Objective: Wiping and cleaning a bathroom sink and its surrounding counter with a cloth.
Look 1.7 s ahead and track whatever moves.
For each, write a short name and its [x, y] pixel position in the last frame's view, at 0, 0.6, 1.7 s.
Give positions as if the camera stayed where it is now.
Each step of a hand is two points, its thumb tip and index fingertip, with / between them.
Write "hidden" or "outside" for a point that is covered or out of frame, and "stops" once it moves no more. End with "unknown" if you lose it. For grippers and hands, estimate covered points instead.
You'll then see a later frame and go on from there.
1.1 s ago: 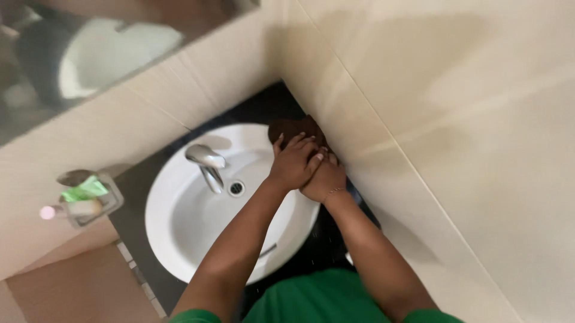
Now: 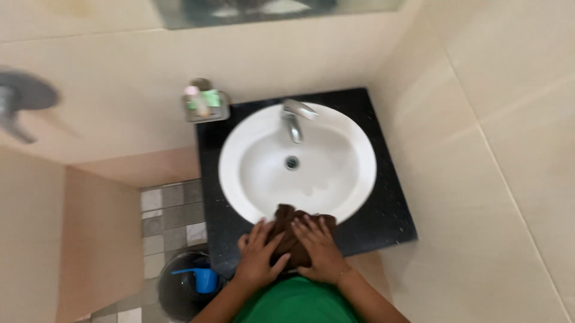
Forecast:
dark brown cloth: [292, 231] [265, 244] [232, 216]
left hand: [289, 256]/[286, 234] [282, 275]/[272, 245] [234, 254]/[232, 229]
right hand: [296, 270]/[292, 225] [279, 274]/[262, 240] [243, 250]/[238, 209]

